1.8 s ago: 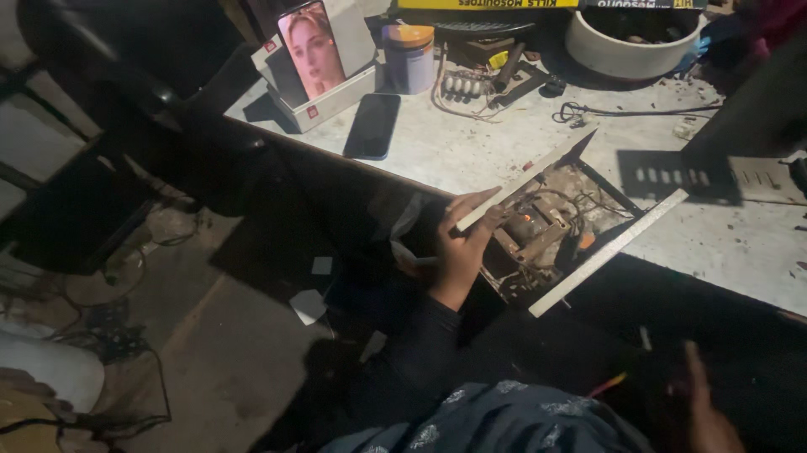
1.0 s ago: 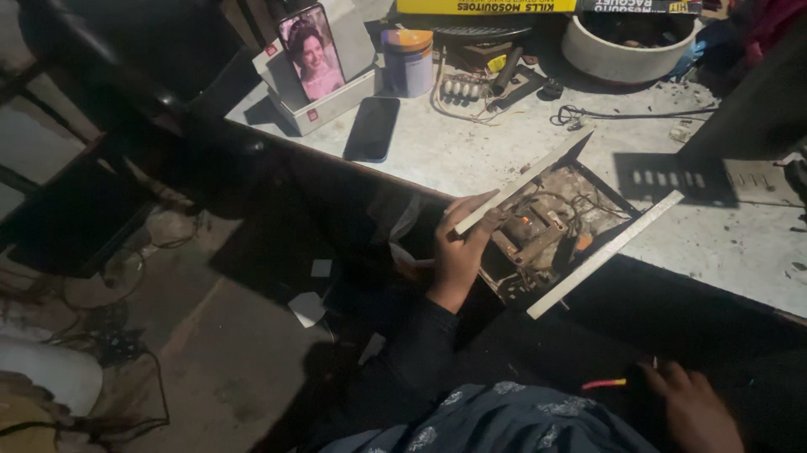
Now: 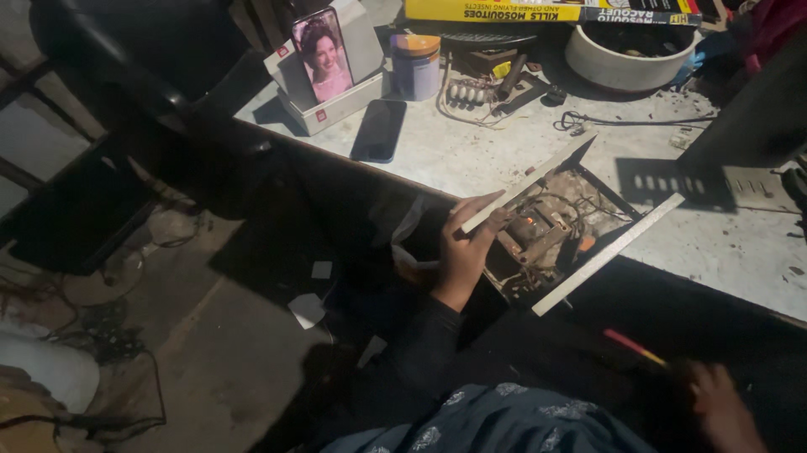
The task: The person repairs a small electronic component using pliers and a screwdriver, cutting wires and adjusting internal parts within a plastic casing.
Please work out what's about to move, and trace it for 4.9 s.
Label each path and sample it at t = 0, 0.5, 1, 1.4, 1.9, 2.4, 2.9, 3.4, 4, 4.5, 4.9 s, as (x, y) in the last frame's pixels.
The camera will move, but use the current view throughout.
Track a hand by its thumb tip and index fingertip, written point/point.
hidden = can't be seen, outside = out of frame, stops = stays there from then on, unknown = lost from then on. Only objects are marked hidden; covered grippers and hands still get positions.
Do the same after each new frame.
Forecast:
open beige casing with transformer and wires: (560, 232) (559, 231) (560, 230) (553, 217) (556, 218) (554, 213) (558, 211) (559, 210) (559, 211) (559, 213) (572, 214)
red and yellow long-nose pliers: (656, 359) (690, 336) (743, 301) (587, 198) (562, 207) (537, 191) (542, 194) (542, 195) (548, 199) (564, 209) (613, 246)
left hand: (504, 214)/(501, 196) (504, 212)/(501, 195) (504, 211)/(503, 195) (501, 204)/(501, 185) (498, 204)/(499, 185) (497, 207)/(490, 189) (502, 203)/(500, 183) (505, 202)/(501, 183) (497, 209)/(500, 184) (498, 206)/(499, 184) (530, 225)/(529, 193)
right hand: (683, 381)/(682, 358) (727, 371)/(723, 363) (669, 287)/(663, 272) (564, 215)/(560, 197) (550, 221)/(548, 196) (535, 208)/(527, 185) (528, 205)/(536, 193) (534, 216)/(537, 200) (538, 222)/(538, 204) (553, 233)/(548, 214) (576, 247)/(575, 219)

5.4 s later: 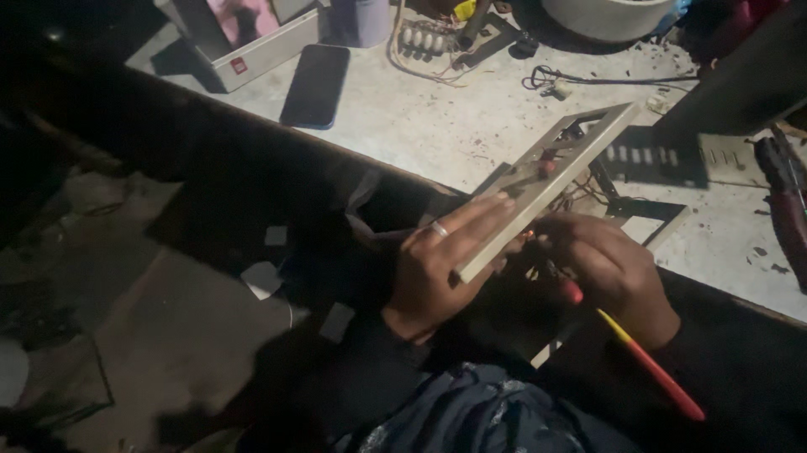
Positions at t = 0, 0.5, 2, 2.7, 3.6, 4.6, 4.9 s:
open beige casing with transformer and wires: (564, 229) (568, 224) (586, 212) (584, 221) (583, 217) (527, 179) (534, 186)
red and yellow long-nose pliers: (590, 301) (641, 249) (600, 289) (617, 285) (611, 275) (684, 229) (700, 219)
left hand: (505, 252)/(510, 207) (518, 241)/(523, 204) (558, 248)/(558, 204) (548, 249)/(552, 206) (543, 248)/(546, 199) (471, 178)/(463, 155) (491, 205)/(477, 172)
right hand: (556, 257)/(559, 241) (595, 256)/(594, 247) (579, 255)/(582, 241) (571, 261)/(576, 245) (580, 266)/(583, 242) unknown

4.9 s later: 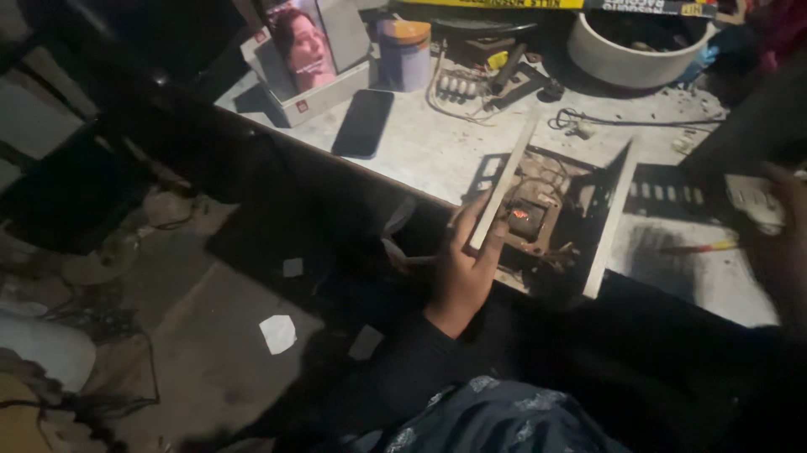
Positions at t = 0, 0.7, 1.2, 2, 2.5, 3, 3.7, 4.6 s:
open beige casing with transformer and wires: (550, 214) (561, 203) (563, 222) (552, 228) (589, 224) (581, 226) stops
red and yellow long-nose pliers: (725, 245) (725, 245) (725, 245) (725, 245) (725, 245) (751, 243) (661, 404) (631, 401)
small electronic component: hidden hidden (748, 233) outside hidden hidden hidden hidden
left hand: (502, 226)/(492, 197) (514, 239)/(497, 199) (502, 233)/(491, 206) (505, 231)/(501, 198) (541, 244)/(536, 207) (577, 315)/(579, 288) (615, 417)/(634, 405) (590, 400)/(589, 397)

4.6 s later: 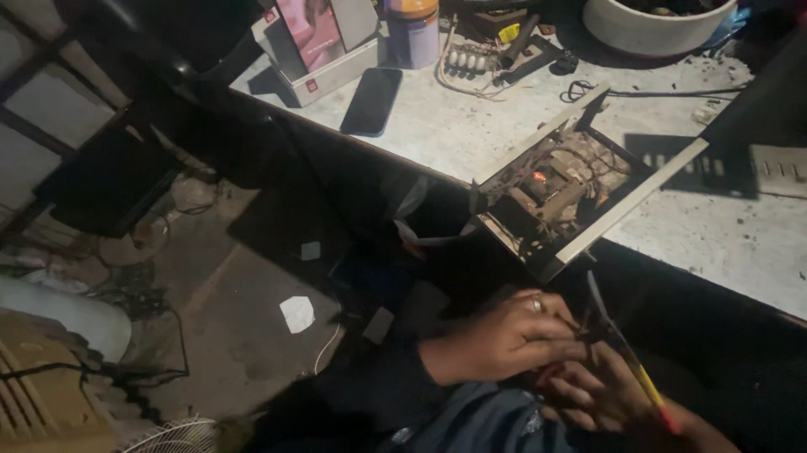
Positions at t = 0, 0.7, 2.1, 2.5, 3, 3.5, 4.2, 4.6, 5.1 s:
red and yellow long-nose pliers: (624, 361) (577, 326) (535, 278) (532, 269) (539, 272) (561, 287) (547, 273) (547, 273) (556, 273)
left hand: (577, 354)/(577, 352) (500, 193)/(502, 188) (525, 202)/(524, 180) (537, 207)/(541, 202) (558, 202)/(554, 183) (532, 166)/(521, 138) (525, 177)/(517, 153) (522, 192)/(506, 161) (519, 192)/(506, 162)
right hand: (602, 359)/(554, 353) (552, 389)/(571, 311) (525, 320)/(575, 273) (512, 313)/(562, 269) (536, 314)/(559, 272) (566, 326)/(545, 285) (540, 322)/(573, 273) (537, 337)/(576, 283) (575, 305)/(550, 291)

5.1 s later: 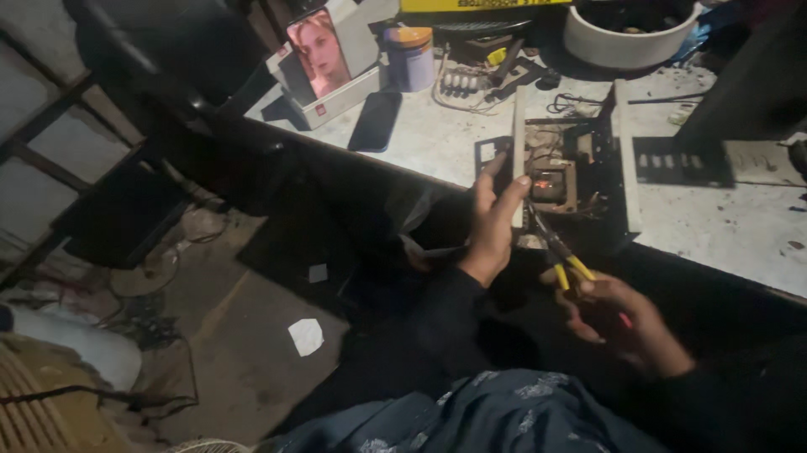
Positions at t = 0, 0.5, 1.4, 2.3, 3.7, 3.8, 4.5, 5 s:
red and yellow long-nose pliers: (564, 260) (557, 266) (580, 278) (627, 277) (616, 286) (618, 281) (612, 282) (634, 285)
left hand: (524, 180)/(509, 156) (522, 186)/(506, 159) (531, 164)/(510, 138) (586, 205)/(587, 207) (572, 206)/(563, 203) (579, 209)/(565, 203) (587, 206)/(572, 197) (593, 213)/(580, 201)
right hand: (585, 286)/(560, 278) (557, 309)/(578, 262) (582, 308)/(573, 291) (629, 325)/(638, 278) (614, 313)/(618, 275) (614, 308)/(619, 272) (615, 314)/(607, 282) (637, 321)/(642, 285)

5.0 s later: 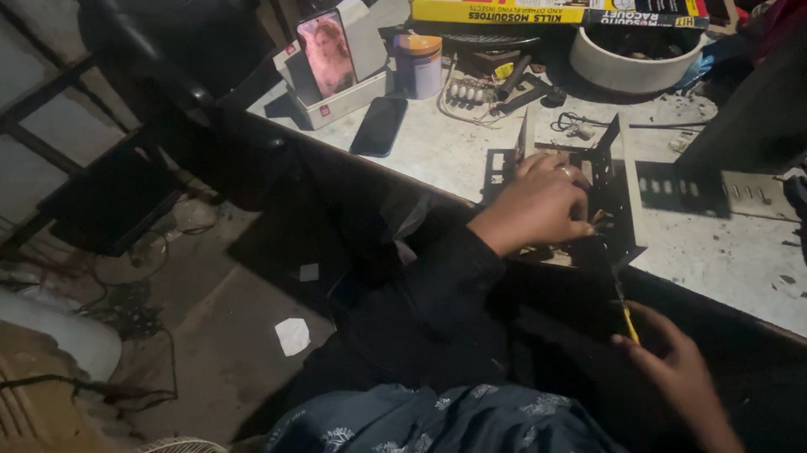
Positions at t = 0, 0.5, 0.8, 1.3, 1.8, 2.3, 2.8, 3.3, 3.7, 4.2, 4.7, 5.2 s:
open beige casing with transformer and wires: (577, 191) (571, 195) (584, 180) (598, 185) (599, 181) (604, 176) (606, 177) (605, 176) (608, 182) (604, 182) stops
red and yellow long-nose pliers: (624, 310) (629, 311) (665, 292) (658, 298) (656, 289) (660, 278) (648, 278) (630, 290) (663, 290) (672, 286) (674, 257) (681, 256)
left hand: (589, 237)/(577, 223) (591, 219)/(576, 210) (616, 205)/(598, 200) (618, 225)/(609, 220) (617, 217)/(608, 217) (627, 217)/(615, 212) (637, 216)/(616, 210) (632, 216)/(616, 206) (634, 228)/(622, 214) (631, 219)/(614, 217) (632, 212)/(617, 211) (632, 204)/(615, 202)
right hand: (626, 347)/(632, 310) (629, 348)/(627, 309) (660, 330)/(649, 298) (663, 329)/(639, 315) (660, 321)/(620, 305) (677, 305)/(659, 301) (636, 318)/(668, 290) (627, 332)/(649, 298) (654, 351)/(703, 302) (664, 336)/(705, 296) (677, 297)/(715, 258) (696, 303)/(727, 256)

